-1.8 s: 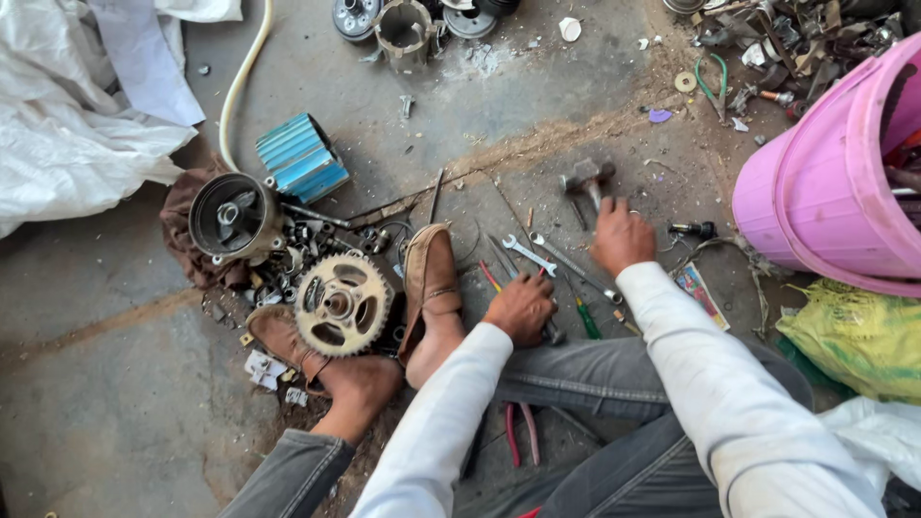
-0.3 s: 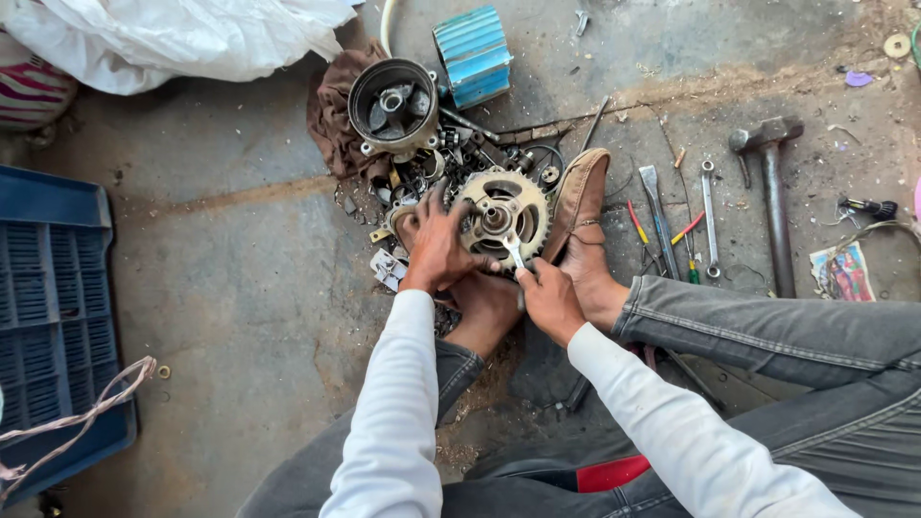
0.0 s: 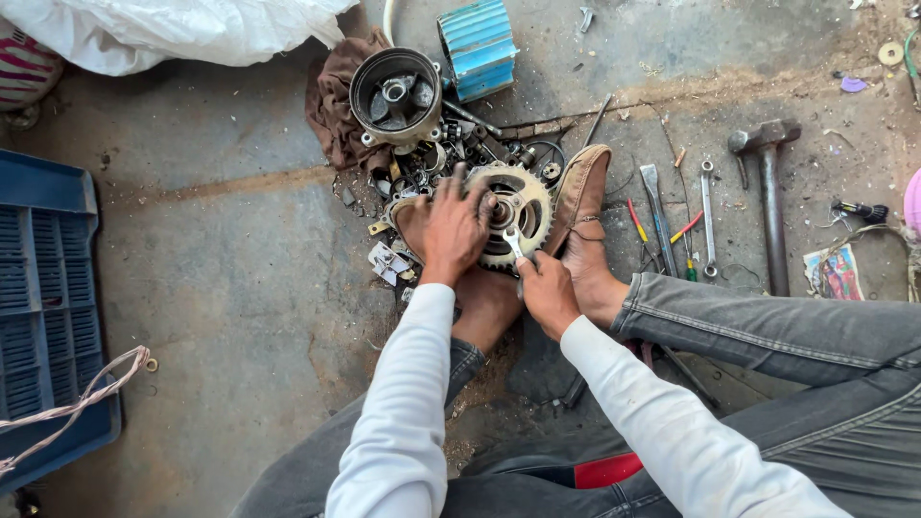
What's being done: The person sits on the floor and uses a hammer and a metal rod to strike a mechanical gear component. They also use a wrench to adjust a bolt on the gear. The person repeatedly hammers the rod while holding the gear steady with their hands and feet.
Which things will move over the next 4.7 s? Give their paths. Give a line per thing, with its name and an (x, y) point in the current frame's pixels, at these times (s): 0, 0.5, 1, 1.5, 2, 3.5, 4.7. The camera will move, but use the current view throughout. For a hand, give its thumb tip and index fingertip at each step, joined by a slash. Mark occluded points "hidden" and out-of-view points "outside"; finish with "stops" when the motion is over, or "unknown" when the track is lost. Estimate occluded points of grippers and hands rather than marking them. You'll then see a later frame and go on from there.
small silver open-end wrench: (517, 250) (530, 246) (536, 243) (533, 240) (529, 236) (532, 223) (526, 227)
left hand: (492, 200)/(484, 177) (514, 223)/(510, 202) (526, 229)/(513, 197) (528, 264)/(501, 195) (529, 265)/(499, 193) (526, 265)/(482, 196) (526, 265)/(484, 192)
right hand: (521, 259)/(525, 269) (537, 258)/(542, 241) (534, 247)/(537, 234) (527, 246)/(535, 240) (526, 243)/(535, 238) (545, 241)/(534, 231) (517, 242)/(520, 227)

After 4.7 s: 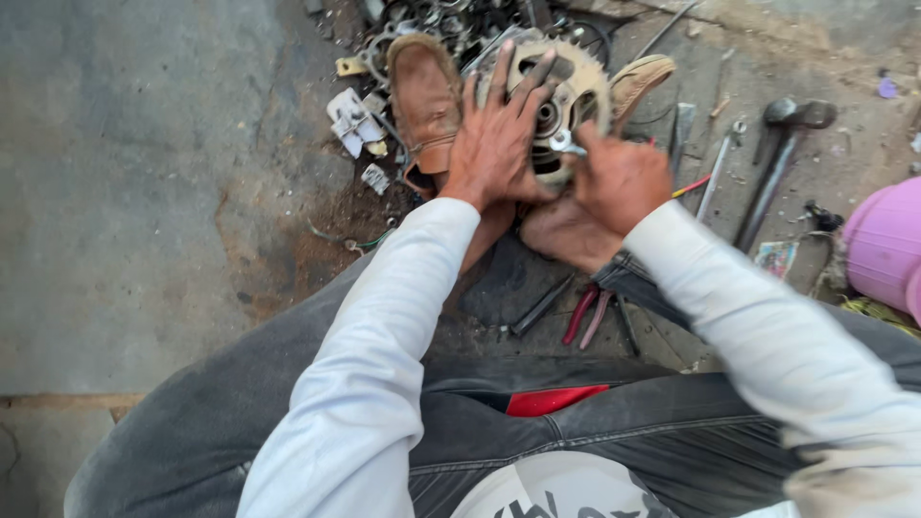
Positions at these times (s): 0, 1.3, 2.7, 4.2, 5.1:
small silver open-end wrench: (574, 147) (618, 208) (584, 158) (589, 149) (589, 130)
toothed sprocket gear on hub: (545, 111) (555, 112) (562, 112) (566, 112) (566, 100)
left hand: (553, 192)/(546, 78) (564, 193)/(564, 80) (575, 188)/(564, 80) (571, 152)/(582, 83) (579, 169)/(569, 71)
right hand: (566, 162)/(578, 145) (633, 225)/(625, 190) (585, 169)/(598, 140) (585, 167)/(592, 143) (588, 141)/(593, 119)

